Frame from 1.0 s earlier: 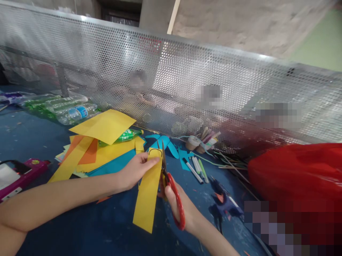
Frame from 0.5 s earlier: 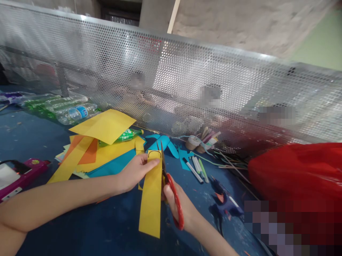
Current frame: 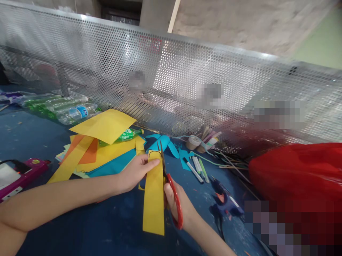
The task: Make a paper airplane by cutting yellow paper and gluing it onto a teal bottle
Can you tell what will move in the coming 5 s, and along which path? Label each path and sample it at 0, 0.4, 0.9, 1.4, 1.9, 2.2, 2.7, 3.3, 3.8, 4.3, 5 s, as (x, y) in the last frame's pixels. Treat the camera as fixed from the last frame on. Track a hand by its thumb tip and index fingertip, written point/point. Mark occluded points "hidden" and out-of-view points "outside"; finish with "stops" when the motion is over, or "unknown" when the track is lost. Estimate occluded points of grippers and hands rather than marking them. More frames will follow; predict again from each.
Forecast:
red and yellow scissors: (168, 186) (168, 184) (169, 182) (170, 181) (170, 181) (175, 182) (169, 185) (171, 184) stops
yellow paper strip: (154, 192) (149, 188) (143, 177) (139, 172) (148, 166) (146, 154) (138, 148) (136, 155) (137, 156) (137, 157) (133, 153)
left hand: (161, 159)/(161, 167) (161, 158)/(159, 165) (158, 156)/(155, 163) (155, 153)/(151, 160) (165, 171)/(162, 190) (160, 168)/(161, 165) (143, 146)/(151, 157) (149, 153)/(154, 170) (150, 154)/(154, 172) (151, 155)/(154, 174) (149, 153)/(153, 169)
right hand: (163, 182)/(156, 184) (162, 182)/(161, 190) (163, 180)/(162, 187) (161, 180)/(167, 188) (165, 177)/(168, 190) (174, 182)/(167, 191) (166, 187)/(162, 193) (166, 186)/(158, 186) (167, 184)/(159, 183) (169, 181)/(162, 187) (169, 181)/(166, 192)

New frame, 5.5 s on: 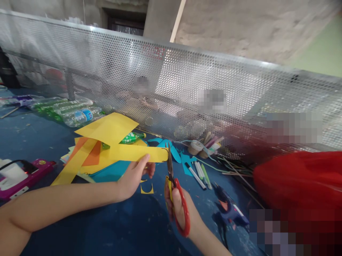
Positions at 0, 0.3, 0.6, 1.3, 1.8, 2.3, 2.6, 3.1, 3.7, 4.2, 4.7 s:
red and yellow scissors: (173, 186) (172, 188) (171, 188) (171, 188) (170, 189) stops
yellow paper strip: (138, 153) (140, 153) (137, 153) (139, 150) (140, 147) (140, 143) (144, 143) (146, 141) (150, 145) stops
left hand: (150, 154)/(154, 167) (158, 158)/(158, 168) (158, 158)/(161, 168) (156, 156)/(159, 168) (153, 151)/(154, 161) (152, 149)/(154, 157) (151, 148)/(153, 154) (149, 145)/(146, 155) (153, 150)/(150, 162) (153, 150)/(148, 162) (154, 150)/(152, 163)
right hand: (171, 187)/(167, 196) (168, 187)/(165, 198) (168, 188)/(163, 197) (166, 187)/(165, 197) (164, 189)/(165, 200) (162, 190)/(163, 198) (161, 190)/(162, 198) (160, 188)/(161, 198) (165, 192)/(161, 204) (163, 191)/(161, 201) (163, 189)/(160, 199)

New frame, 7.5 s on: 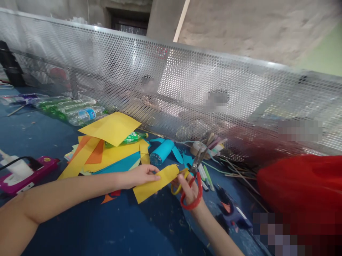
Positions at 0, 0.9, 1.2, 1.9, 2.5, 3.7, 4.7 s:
red and yellow scissors: (192, 176) (192, 178) (185, 179) (194, 181) (180, 190) (177, 195) (176, 193)
yellow paper strip: (156, 183) (157, 177) (155, 163) (158, 190) (159, 190) (165, 194) (165, 194)
left hand: (164, 177)/(163, 178) (161, 168)/(162, 174) (159, 158)/(160, 164) (166, 179)/(166, 178) (164, 166)/(164, 174) (167, 167)/(168, 179) (167, 166)/(167, 180)
right hand: (178, 174)/(179, 176) (184, 172)/(180, 181) (183, 172)/(176, 179) (175, 175)/(180, 176) (173, 182)/(167, 193) (169, 185)/(159, 185) (169, 185)/(166, 198)

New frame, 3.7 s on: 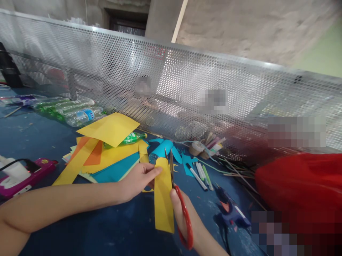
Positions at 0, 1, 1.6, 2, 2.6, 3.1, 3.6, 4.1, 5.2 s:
red and yellow scissors: (176, 196) (175, 194) (190, 184) (200, 182) (173, 187) (173, 190) (172, 190) (172, 190) (169, 189)
yellow paper strip: (164, 194) (164, 195) (152, 208) (159, 177) (150, 152) (156, 163) stops
left hand: (166, 168)/(167, 179) (166, 167)/(166, 180) (168, 179)/(164, 189) (163, 175)/(160, 179) (153, 149)/(154, 153) (159, 162)/(155, 167) stops
right hand: (168, 185)/(158, 186) (168, 185)/(165, 198) (168, 181)/(178, 182) (178, 173)/(184, 176) (168, 184)/(171, 196) (165, 187)/(170, 198) (165, 188)/(170, 197) (165, 188)/(169, 197) (164, 186)/(168, 201)

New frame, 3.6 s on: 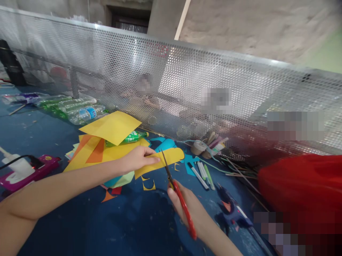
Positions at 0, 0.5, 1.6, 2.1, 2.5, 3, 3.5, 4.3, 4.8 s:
red and yellow scissors: (174, 188) (174, 188) (171, 187) (180, 187) (188, 181) (194, 183) stops
yellow paper strip: (158, 161) (158, 162) (156, 162) (147, 170) (152, 194) (183, 165) (187, 168) (185, 165) (185, 165)
folded yellow paper with two rounded ends: (144, 143) (144, 143) (144, 143) (144, 143) (144, 143) (144, 143) (146, 153) (146, 168) (158, 161)
left hand: (160, 161)/(158, 165) (161, 160)/(156, 166) (160, 161)/(158, 165) (155, 163)/(156, 165) (161, 190)/(160, 182) (155, 165)/(156, 164) (144, 163)/(147, 159) (144, 164)/(145, 164) (154, 153)/(156, 156)
right hand: (167, 186)/(171, 196) (166, 186)/(170, 196) (165, 184)/(169, 199) (175, 180)/(180, 190) (190, 179)/(193, 178) (186, 172)/(192, 168) (188, 173)/(188, 169) (176, 178)/(172, 173) (177, 176)/(174, 172)

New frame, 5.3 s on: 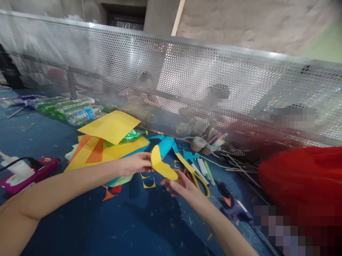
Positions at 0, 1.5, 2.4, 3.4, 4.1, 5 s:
small rounded yellow paper piece: hidden (170, 180) (170, 190) (169, 191) (171, 183) (171, 183)
folded yellow paper with two rounded ends: (162, 165) (159, 165) (153, 188) (157, 183) (165, 180) (159, 172)
dark blue glue gun: (235, 206) (235, 206) (235, 206) (235, 206) (234, 205) (251, 204)
left hand: (160, 165)/(161, 163) (156, 169)/(149, 176) (154, 185)/(158, 177) (158, 192)/(164, 176) (160, 186)/(159, 185) (159, 179)/(153, 185)
right hand: (169, 180)/(166, 173) (176, 178)/(175, 172) (171, 189)/(168, 182) (172, 192)/(169, 183) (225, 193)/(240, 210) (236, 204)/(240, 210)

